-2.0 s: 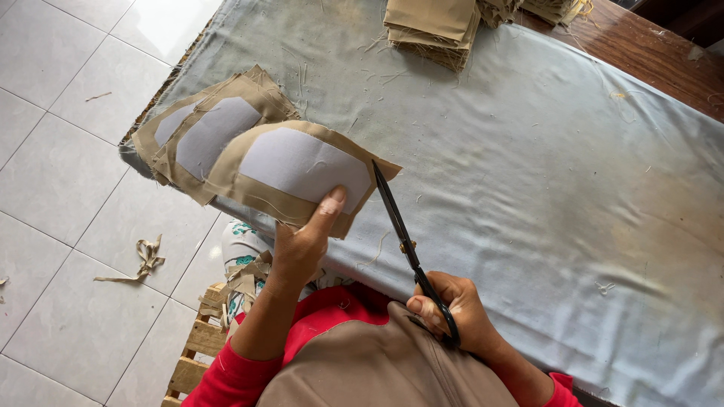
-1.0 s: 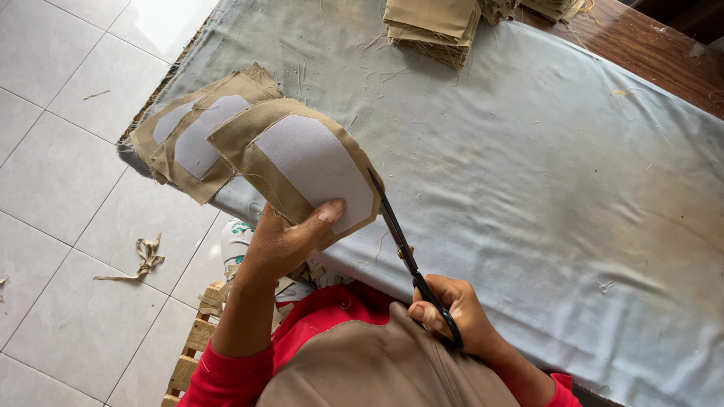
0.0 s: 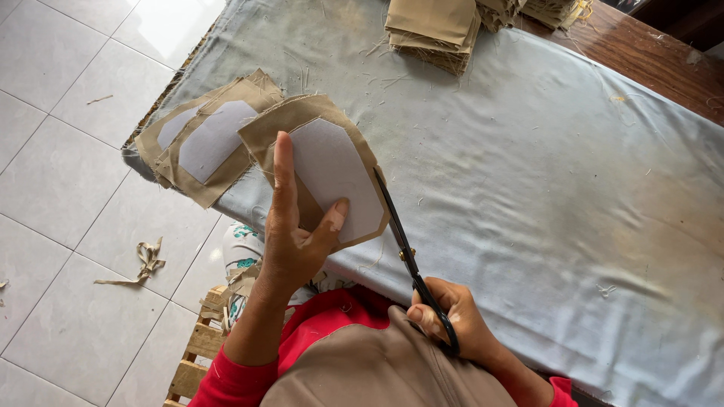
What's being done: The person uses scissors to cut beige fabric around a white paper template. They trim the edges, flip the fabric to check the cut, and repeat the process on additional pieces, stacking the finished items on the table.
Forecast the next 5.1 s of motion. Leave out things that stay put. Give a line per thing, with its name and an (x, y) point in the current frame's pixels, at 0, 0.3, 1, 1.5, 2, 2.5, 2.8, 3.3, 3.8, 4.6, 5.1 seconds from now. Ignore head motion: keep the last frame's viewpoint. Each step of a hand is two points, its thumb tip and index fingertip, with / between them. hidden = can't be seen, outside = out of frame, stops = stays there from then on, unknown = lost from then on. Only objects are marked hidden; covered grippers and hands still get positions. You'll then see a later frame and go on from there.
black tailor's scissors: (406, 254) (410, 249) (413, 247) (415, 249) (420, 245) (417, 246) (414, 251) (415, 248) (417, 250) (408, 267) (410, 269)
beige fabric piece with white template: (324, 172) (339, 185) (350, 192) (352, 192) (366, 203) (357, 203) (355, 214) (356, 211) (355, 207) (336, 232) (334, 232)
left hand: (339, 205)/(283, 142) (355, 220)/(308, 152) (362, 227)/(321, 160) (364, 228)/(324, 158) (373, 242)/(346, 173) (343, 242)/(345, 168) (323, 252)/(351, 178) (326, 249)/(352, 175) (341, 239)/(351, 172) (315, 240)/(346, 224) (316, 240)/(343, 228)
right hand: (408, 310)/(423, 318) (415, 314)/(421, 312) (421, 316)/(414, 306) (413, 309)/(419, 313) (423, 312)/(423, 309) (424, 315)/(418, 306) (422, 320)/(418, 311) (423, 319)/(419, 310) (416, 306)/(430, 316) (427, 334)/(432, 326) (419, 324)/(437, 330)

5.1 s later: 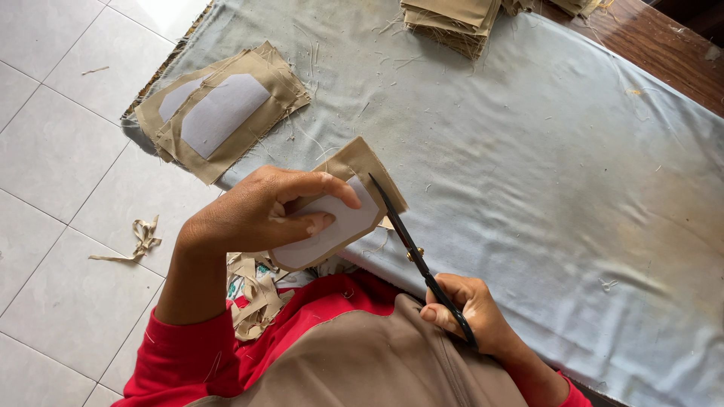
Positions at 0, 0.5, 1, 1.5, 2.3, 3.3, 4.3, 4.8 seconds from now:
black tailor's scissors: (414, 254) (414, 251) (414, 250) (455, 173) (419, 230) (412, 250) stops
beige fabric piece with white template: (342, 213) (343, 228) (341, 230) (363, 180) (325, 142) (292, 123) (292, 122) (302, 127)
left hand: (322, 220)/(352, 208) (328, 237)/(367, 228) (328, 240)/(369, 233) (335, 189)/(368, 145) (331, 161)/(309, 125) (295, 150)/(299, 138) (297, 148)/(301, 132) (297, 154)/(306, 133)
right hand: (421, 310)/(439, 316) (421, 313)/(434, 315) (424, 315)/(434, 310) (456, 224)/(476, 219) (442, 296)/(428, 285) (427, 310)/(434, 305) (423, 305)/(435, 311) (429, 320)/(437, 311)

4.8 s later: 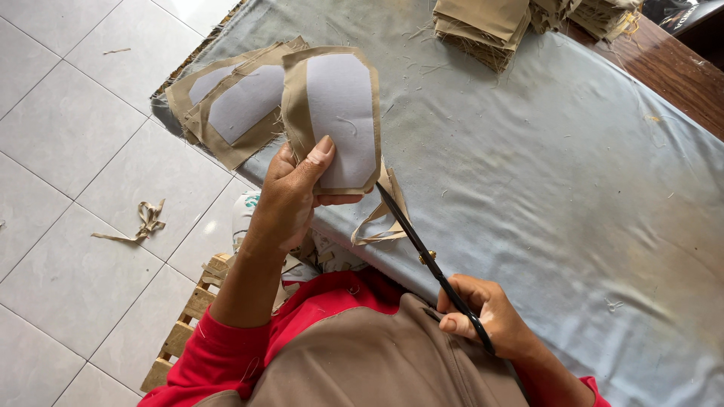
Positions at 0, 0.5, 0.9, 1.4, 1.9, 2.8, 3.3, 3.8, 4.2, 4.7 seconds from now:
black tailor's scissors: (427, 257) (428, 259) (428, 259) (428, 261) (438, 260) (437, 261) (441, 265) (440, 264) (461, 208) (514, 165)
beige fabric piece with white template: (334, 120) (335, 123) (338, 124) (344, 114) (347, 150) (348, 153) (335, 168) (336, 169) (336, 138) (390, 138)
left hand: (327, 145)/(334, 127) (329, 145)/(345, 133) (332, 146)/(346, 133) (331, 149)/(325, 110) (331, 138)/(337, 124) (333, 141)/(335, 128) (322, 155)/(331, 130) (322, 157)/(332, 131) (302, 119)/(313, 117) (381, 149)/(375, 151)
right hand: (438, 322)/(445, 314) (438, 319)/(449, 320) (436, 315)/(450, 322) (437, 315)/(450, 322) (454, 326)/(453, 317) (444, 315)/(457, 323) (453, 330)/(457, 321) (448, 320)/(462, 326) (467, 267)/(473, 252) (436, 154)/(437, 130)

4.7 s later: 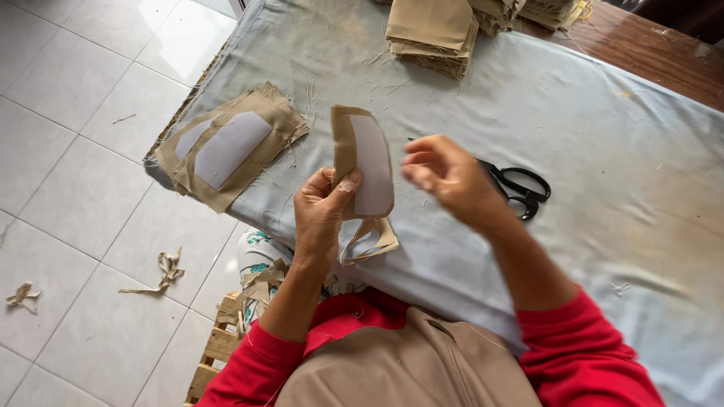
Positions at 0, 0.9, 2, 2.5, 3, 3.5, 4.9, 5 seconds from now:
beige fabric piece with white template: (363, 163) (360, 196) (356, 206) (354, 207) (352, 210) (359, 222) (346, 216) (354, 222)
left hand: (356, 174)/(351, 178) (339, 190)/(342, 188) (361, 200)/(353, 192) (356, 188)/(356, 183) (352, 193)/(349, 190) (358, 202)/(351, 201) (334, 212)/(340, 229) (342, 209)/(351, 223)
right hand: (406, 171)/(405, 148) (371, 186)/(375, 188) (367, 178)/(368, 168) (366, 186)/(361, 178) (368, 191)/(370, 180) (368, 187)/(349, 173) (368, 246)/(369, 238) (375, 260)/(373, 250)

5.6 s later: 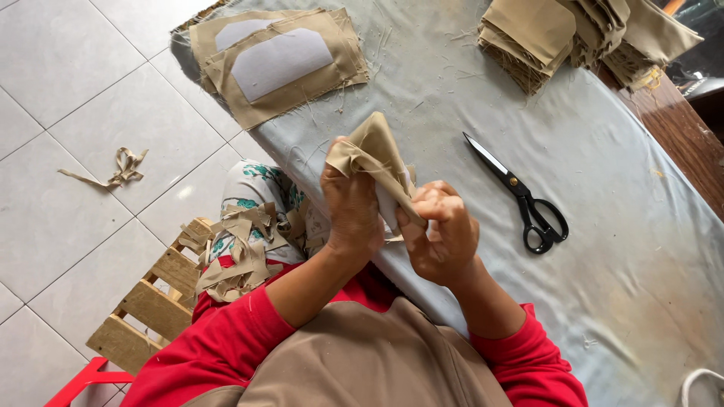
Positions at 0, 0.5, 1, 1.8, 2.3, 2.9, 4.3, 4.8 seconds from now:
beige fabric piece with white template: (379, 164) (396, 161) (402, 192) (404, 204) (388, 203) (395, 194) (417, 195) (380, 217)
left hand: (381, 166)/(374, 151) (417, 182)/(414, 165) (378, 167)/(384, 168) (400, 192)/(363, 199) (372, 172)/(350, 184) (373, 157)/(366, 141) (387, 165)/(368, 132) (388, 170)/(387, 175)
right hand: (395, 212)/(406, 215) (445, 183)/(456, 192) (433, 186)/(439, 150) (430, 174)/(428, 179) (426, 183)/(424, 190) (427, 175)/(425, 170) (451, 168)/(445, 161) (416, 208)/(412, 206)

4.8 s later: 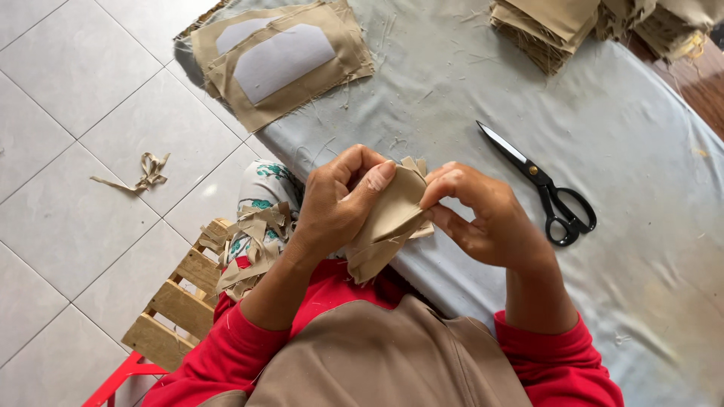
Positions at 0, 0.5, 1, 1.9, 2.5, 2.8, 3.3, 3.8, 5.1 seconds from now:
beige fabric piece with white template: (388, 215) (392, 204) (379, 178) (394, 200) (387, 173) (389, 173) (425, 136) hidden hidden
beige fabric piece with white template: (288, 64) (288, 64) (288, 64) (288, 64) (288, 64) (288, 64) (288, 64) (288, 64) (331, 56)
thin beige fabric offcut strip: (422, 227) (422, 227) (422, 227) (422, 227) (422, 227) (422, 227) (422, 227) (427, 183) hidden
left hand: (394, 166)/(394, 171) (376, 151)/(377, 174) (327, 132)/(342, 153) (395, 168)/(378, 173) (363, 166)/(361, 156) (355, 164)/(352, 147) (360, 154)/(356, 127) (416, 202)/(425, 196) (358, 121)/(361, 116)
right hand: (426, 205)/(420, 203) (426, 179)/(432, 184) (443, 175)/(431, 171) (405, 179)/(407, 167) (432, 166)/(430, 152) (429, 164)/(421, 151) (476, 127)/(473, 113) (522, 60)/(523, 57) (394, 40)/(395, 43)

